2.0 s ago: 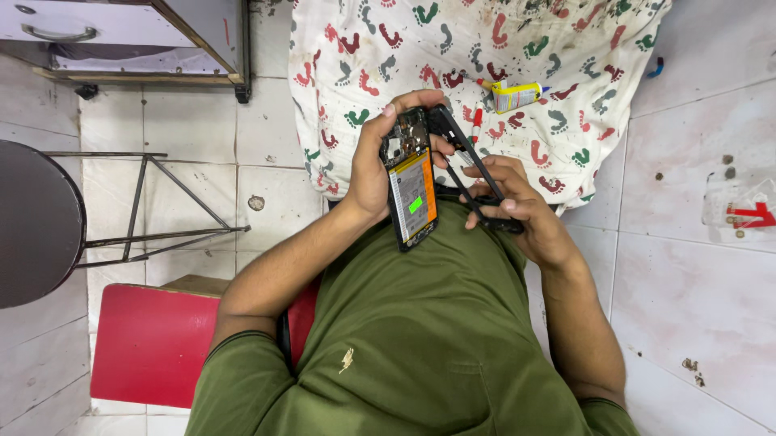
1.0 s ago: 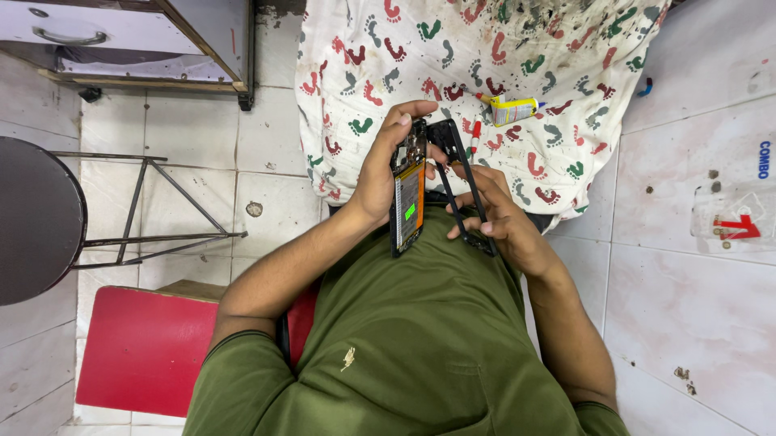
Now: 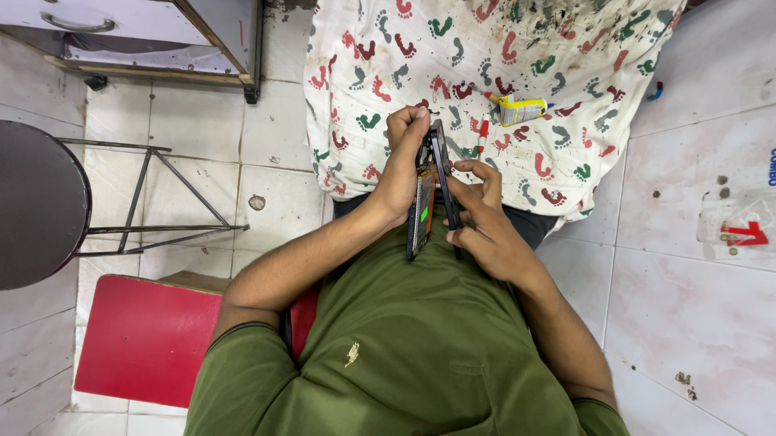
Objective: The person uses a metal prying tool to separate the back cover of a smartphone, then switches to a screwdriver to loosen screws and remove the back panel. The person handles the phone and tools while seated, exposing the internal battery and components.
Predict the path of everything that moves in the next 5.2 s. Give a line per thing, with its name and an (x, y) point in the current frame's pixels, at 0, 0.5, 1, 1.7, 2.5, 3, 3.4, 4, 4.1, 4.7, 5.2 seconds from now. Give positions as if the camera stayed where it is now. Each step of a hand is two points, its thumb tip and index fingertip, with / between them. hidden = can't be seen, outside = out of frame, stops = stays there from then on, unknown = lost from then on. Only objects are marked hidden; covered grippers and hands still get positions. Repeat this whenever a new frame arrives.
smartphone with exposed battery: (421, 197) (420, 198) (418, 199) (420, 199) (420, 176) (403, 152) (402, 152) (407, 156) stops
black plastic phone frame: (444, 182) (441, 181) (438, 180) (438, 178) (423, 174) (403, 152) (402, 152) (407, 156) stops
left hand: (418, 117)/(424, 116) (417, 117)/(423, 119) (418, 121)/(423, 121) (411, 118)/(433, 112) (404, 116)/(424, 90) (344, 99)/(400, 69) (343, 106)/(400, 77) (364, 98)/(409, 72) (373, 97)/(409, 74) (392, 103)/(414, 69) (384, 100)/(407, 63)
right hand: (457, 233)/(443, 177) (451, 235)/(438, 176) (441, 239)/(434, 181) (437, 232)/(435, 177) (402, 237)/(421, 169) (447, 204)/(448, 166) (447, 204)/(434, 193) (448, 201)/(436, 189) (449, 201)/(437, 191) (455, 197)/(439, 192) (443, 203)/(440, 186)

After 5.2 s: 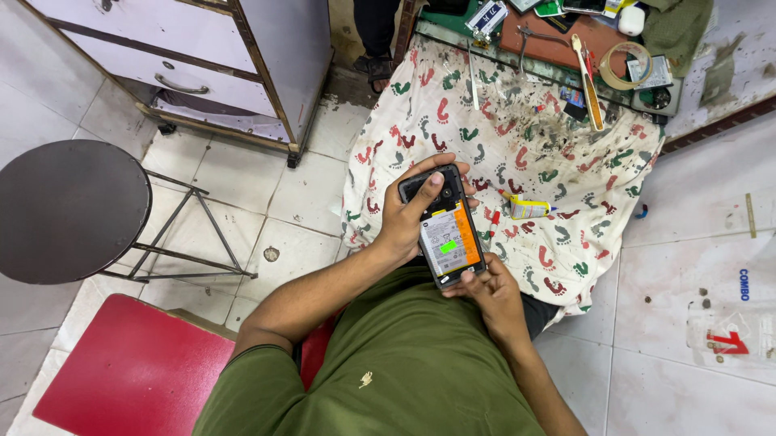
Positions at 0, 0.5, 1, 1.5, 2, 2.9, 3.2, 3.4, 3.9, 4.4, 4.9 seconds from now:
smartphone with exposed battery: (443, 226) (449, 221) (451, 243) (474, 279) (477, 283) (484, 290) (503, 302) (508, 312) (503, 299) (483, 271) (484, 272)
black plastic phone frame: (443, 226) (449, 221) (451, 243) (474, 279) (477, 283) (486, 287) (508, 299) (508, 312) (503, 299) (483, 271) (484, 272)
left hand: (437, 178)/(454, 157) (439, 172)/(454, 153) (451, 191)/(470, 169) (494, 246)/(507, 198) (485, 244)/(494, 241) (480, 251)/(479, 256) (491, 284)/(490, 281) (495, 298)/(492, 291) (486, 288)/(489, 277) (466, 248)/(479, 250) (458, 268)/(471, 268)
right hand: (465, 271)/(462, 258) (458, 283)/(465, 258) (747, 425)/(748, 405) (505, 249)/(504, 226) (516, 259)/(515, 251) (516, 275)/(519, 266) (516, 306)/(526, 295) (510, 320)/(527, 307) (507, 312)/(521, 290) (507, 269)/(499, 264) (505, 286)/(493, 277)

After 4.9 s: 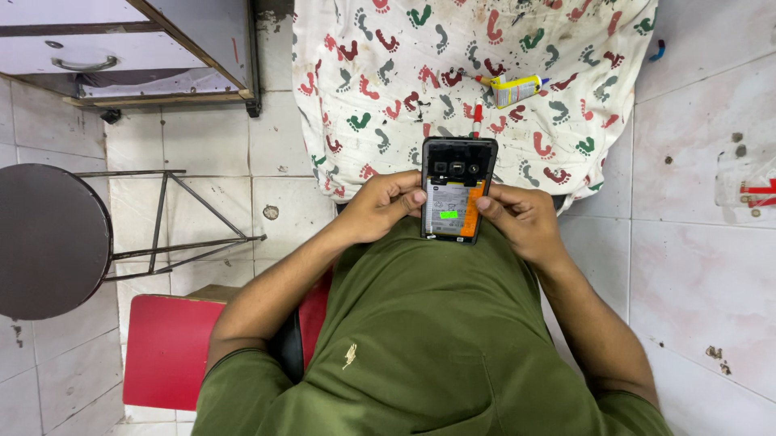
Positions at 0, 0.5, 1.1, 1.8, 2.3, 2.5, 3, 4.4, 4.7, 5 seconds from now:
smartphone with exposed battery: (455, 190) (436, 178) (420, 179) (402, 163) (396, 155) (401, 154) (440, 165) (409, 157) (396, 151) (392, 155)
black plastic phone frame: (455, 190) (436, 178) (418, 184) (400, 167) (396, 158) (401, 154) (440, 165) (409, 157) (396, 151) (392, 155)
left hand: (422, 195)/(441, 188) (445, 179)/(433, 154) (410, 199)/(401, 171) (362, 155)/(362, 135) (334, 123)/(339, 115) (336, 118)/(347, 113) (420, 167)/(422, 130) (363, 128)/(377, 121) (329, 107)/(350, 106) (316, 108)/(341, 109)
right hand: (480, 202)/(468, 192) (451, 199)/(453, 177) (434, 203)/(441, 179) (438, 190)/(445, 173) (452, 197)/(462, 174) (452, 200)/(475, 168) (451, 175)/(464, 162) (429, 179)/(434, 165) (430, 188)/(434, 168) (432, 193)/(437, 175)

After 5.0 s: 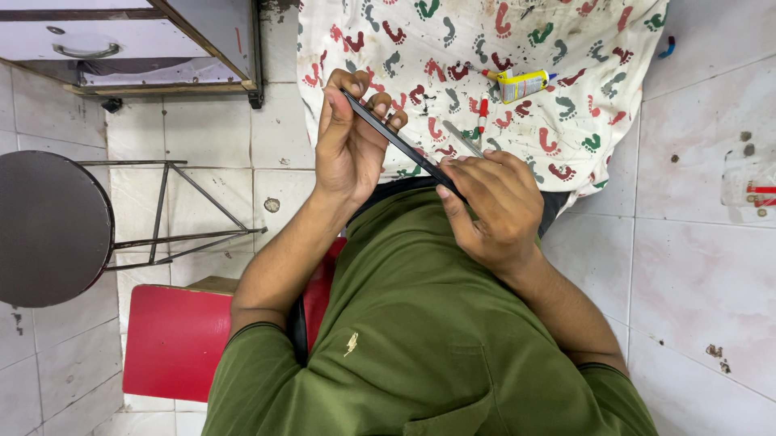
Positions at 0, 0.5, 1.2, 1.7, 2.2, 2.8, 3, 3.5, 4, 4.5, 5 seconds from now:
smartphone with exposed battery: (404, 145) (409, 148) (454, 149) (433, 153) (449, 186) (458, 183) (468, 191) stops
black plastic phone frame: (404, 145) (409, 148) (454, 149) hidden hidden hidden hidden hidden hidden hidden hidden
left hand: (328, 95)/(352, 97) (349, 123)/(364, 112) (449, 185)/(472, 172) (420, 137)/(417, 118) (443, 152)/(439, 154) (458, 149)/(450, 156) (470, 162)/(461, 158) (489, 157)/(474, 147) (501, 110)/(494, 130) (498, 109)/(487, 137) (496, 105)/(486, 144)
right hand: (442, 186)/(449, 168) (438, 184)/(444, 175) (495, 146)/(481, 137) (452, 173)/(461, 158) (458, 194)/(468, 168) (466, 204)/(473, 176) (483, 190)/(458, 163) (491, 183)/(445, 181) (495, 183)/(451, 177) (494, 184)/(448, 182) (492, 187)/(448, 188)

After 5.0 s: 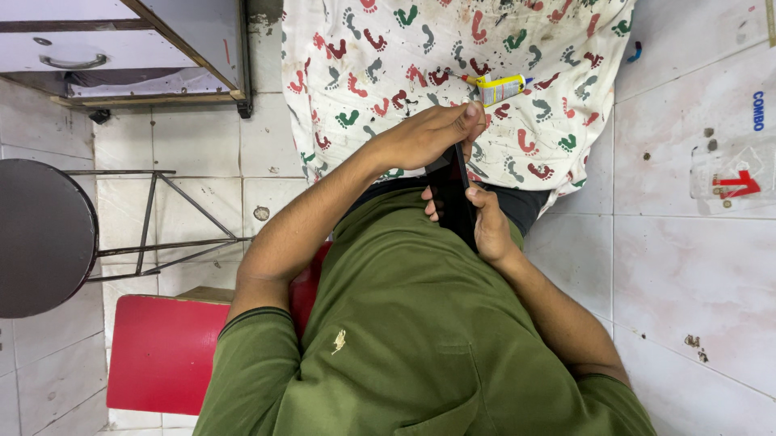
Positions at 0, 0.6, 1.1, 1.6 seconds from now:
smartphone with exposed battery: (451, 194) (436, 162) (395, 154) (396, 144)
black plastic phone frame: hidden (436, 162) (395, 154) (396, 144)
left hand: (472, 105)/(467, 144) (437, 104)/(432, 94) (379, 98)/(412, 113) (383, 98)/(417, 115)
right hand: (474, 186)/(432, 188) (449, 179)/(449, 146) (451, 127)/(461, 96) (456, 12)/(466, 17)

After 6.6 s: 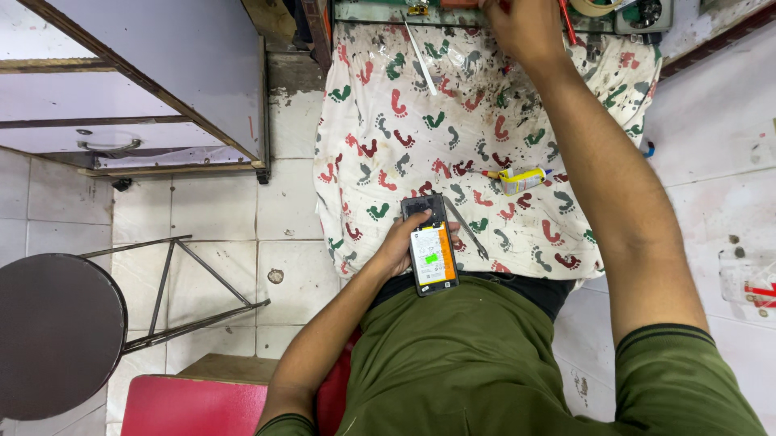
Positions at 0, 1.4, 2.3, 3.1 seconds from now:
smartphone with exposed battery: (429, 245) (484, 303) (478, 293) (483, 295)
black plastic phone frame: (429, 245) (484, 303) (478, 293) (483, 295)
red and white screwdriver: (566, 21) (590, 295) (575, 261) (528, 287)
left hand: (427, 213)/(445, 218) (507, 301)/(506, 287) (500, 284)/(494, 273) (480, 274)/(472, 223)
right hand: (492, 4)/outside (586, 297)/(662, 302) (571, 267)/(637, 264) (514, 292)/(577, 298)

